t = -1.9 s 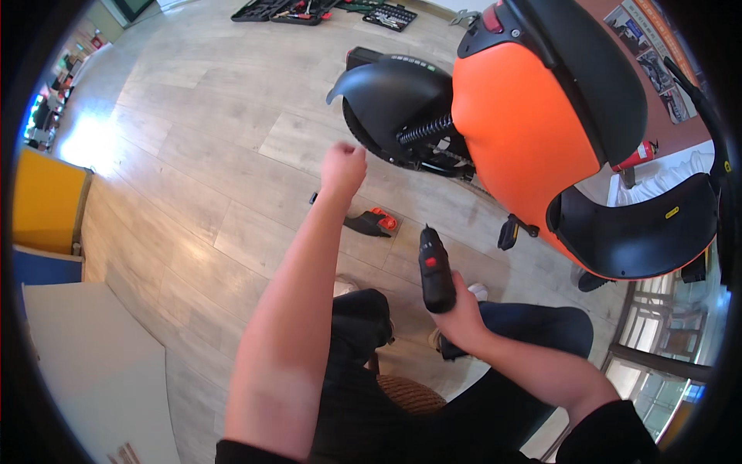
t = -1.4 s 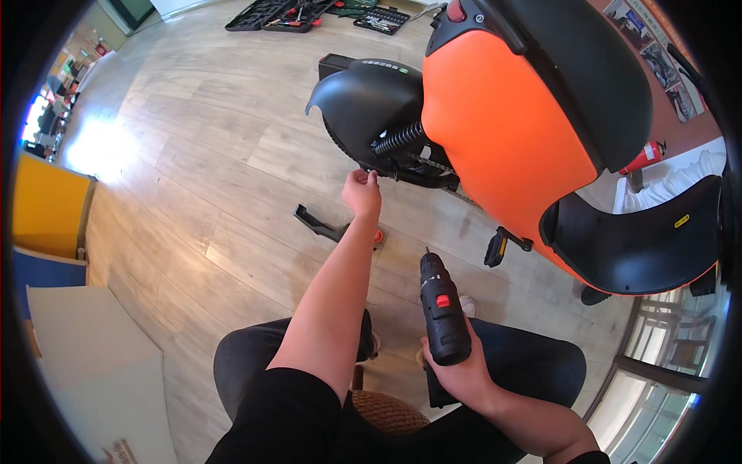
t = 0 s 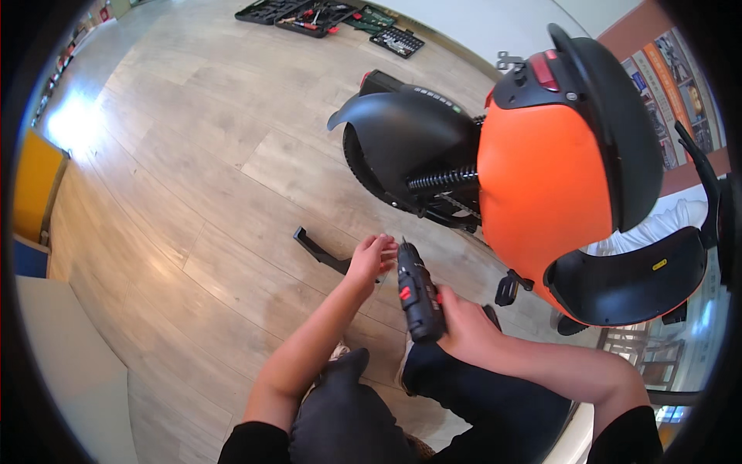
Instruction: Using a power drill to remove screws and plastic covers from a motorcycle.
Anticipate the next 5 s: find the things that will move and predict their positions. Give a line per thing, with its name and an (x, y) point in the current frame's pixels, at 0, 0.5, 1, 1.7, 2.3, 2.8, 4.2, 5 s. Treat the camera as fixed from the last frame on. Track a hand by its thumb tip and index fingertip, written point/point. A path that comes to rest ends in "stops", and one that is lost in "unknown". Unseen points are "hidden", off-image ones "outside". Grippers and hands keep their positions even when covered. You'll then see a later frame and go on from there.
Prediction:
black cordless power drill: (419, 297) (373, 267) (373, 261) stops
left hand: (382, 235)/(389, 239) (386, 245)/(378, 234) (389, 240)/(383, 232) (391, 239)/(386, 231) (390, 247)/(383, 232) (380, 240)/(375, 234) (385, 206)/(384, 212) (382, 198)/(386, 208)
right hand: (432, 331)/(435, 295) (380, 300)/(394, 261) (378, 291)/(395, 261) (373, 288)/(389, 262) (372, 289)/(386, 263) (372, 287)/(385, 263) (371, 288)/(384, 270) (369, 292)/(384, 258)

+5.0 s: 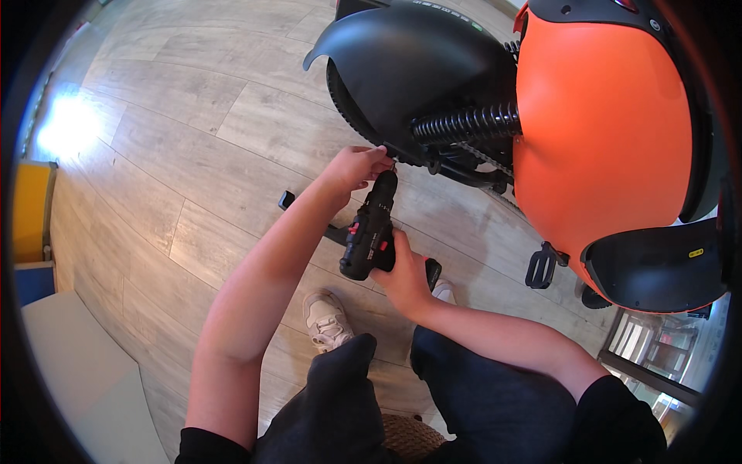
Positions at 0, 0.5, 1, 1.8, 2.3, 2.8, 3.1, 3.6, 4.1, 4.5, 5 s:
black cordless power drill: (370, 232) (373, 243) (378, 282) (393, 267) (394, 267) (394, 268) (396, 266) (434, 260) (534, 329) (430, 343) (449, 339)
wicker chair with wooden rim: (410, 435) (410, 435) (410, 435) (410, 435) (410, 435) (410, 435) (410, 435) (410, 435) (410, 435) outside (386, 449)
small silver screw: (393, 160) (348, 202) (308, 241) hidden hidden hidden hidden hidden hidden hidden hidden
left hand: (382, 149)/(389, 161) (392, 168)/(392, 173) (320, 232)/(318, 228) (344, 205)/(338, 191) (377, 140)/(376, 137) (373, 143)/(372, 133) (374, 152)/(375, 136) (301, 289)/(305, 280) outside outside outside
right hand: (370, 270)/(388, 227) (379, 280)/(392, 242) (390, 310)/(394, 277) (396, 300)/(407, 268) (398, 298)/(410, 268) (399, 299)/(409, 270) (401, 298)/(411, 269) (445, 292)/(442, 260) (510, 381)/(500, 333) (421, 384)/(428, 361) (439, 380)/(423, 350)

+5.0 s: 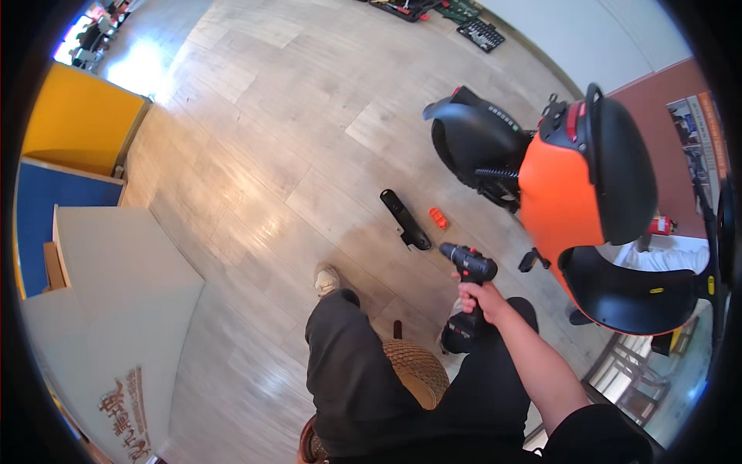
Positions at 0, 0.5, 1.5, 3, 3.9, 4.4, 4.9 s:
black cordless power drill: (471, 268) (493, 261) (478, 126) (434, 94) outside outside outside
wicker chair with wooden rim: (400, 377) (301, 428) (150, 270) outside (562, 80) (558, 82) (552, 86)
left hand: (317, 452)/(310, 449) (293, 462)/(287, 456) (127, 248)/(126, 233) outside (609, 55)/(611, 62) (601, 60)/(603, 66) (598, 61)/(600, 68)
right hand: (463, 286)/(457, 274) (477, 306)/(470, 282) (446, 136)/(453, 140) (400, 69)/(405, 88) outside outside outside

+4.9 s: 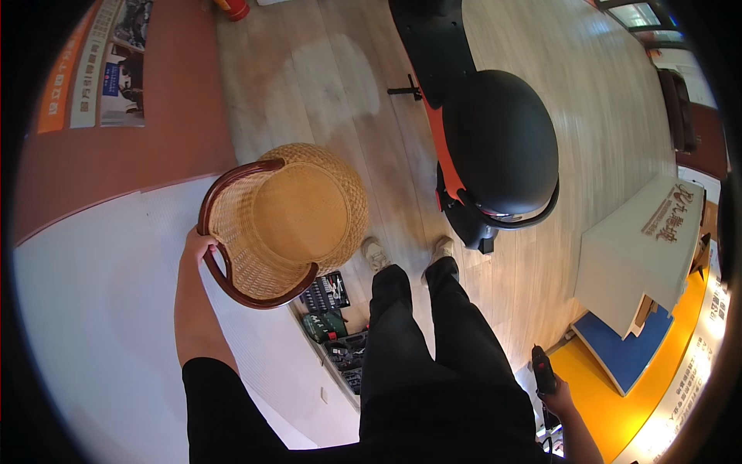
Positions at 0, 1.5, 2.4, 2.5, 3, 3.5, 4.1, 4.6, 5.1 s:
black cordless power drill: (544, 372) (425, 358) (440, 257) (446, 259) (462, 285) (397, 233) (397, 204) stops
wicker chair with wooden rim: (290, 220) (359, 221) stops
left hand: (210, 242)/(207, 229) (309, 214)/(294, 199) (403, 215)/(411, 210) (406, 212)/(414, 204) (420, 194)/(428, 186) (416, 184)/(416, 177) stops
right hand: (536, 392)/(542, 381) (417, 373)/(426, 356) (438, 242)/(437, 244) (444, 244)/(443, 246) (461, 269)/(457, 271) (403, 221)/(398, 222) (388, 202)/(391, 208) (399, 211)/(406, 212) (396, 211)/(405, 210)

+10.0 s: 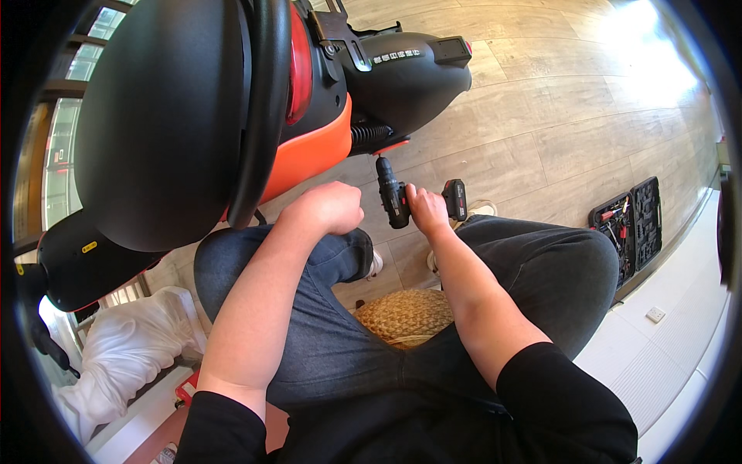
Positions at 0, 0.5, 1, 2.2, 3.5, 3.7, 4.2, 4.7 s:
black cordless power drill: (394, 196) (393, 197) (395, 197) (395, 196) (395, 196) (403, 208) (491, 177) (474, 180)
right hand: (415, 198)/(414, 194) (414, 199)/(414, 194) (416, 200)/(415, 195) (417, 198)/(413, 185) (417, 202)/(413, 189) (424, 215)/(421, 202) (464, 191)/(471, 189) (443, 197)/(453, 187)

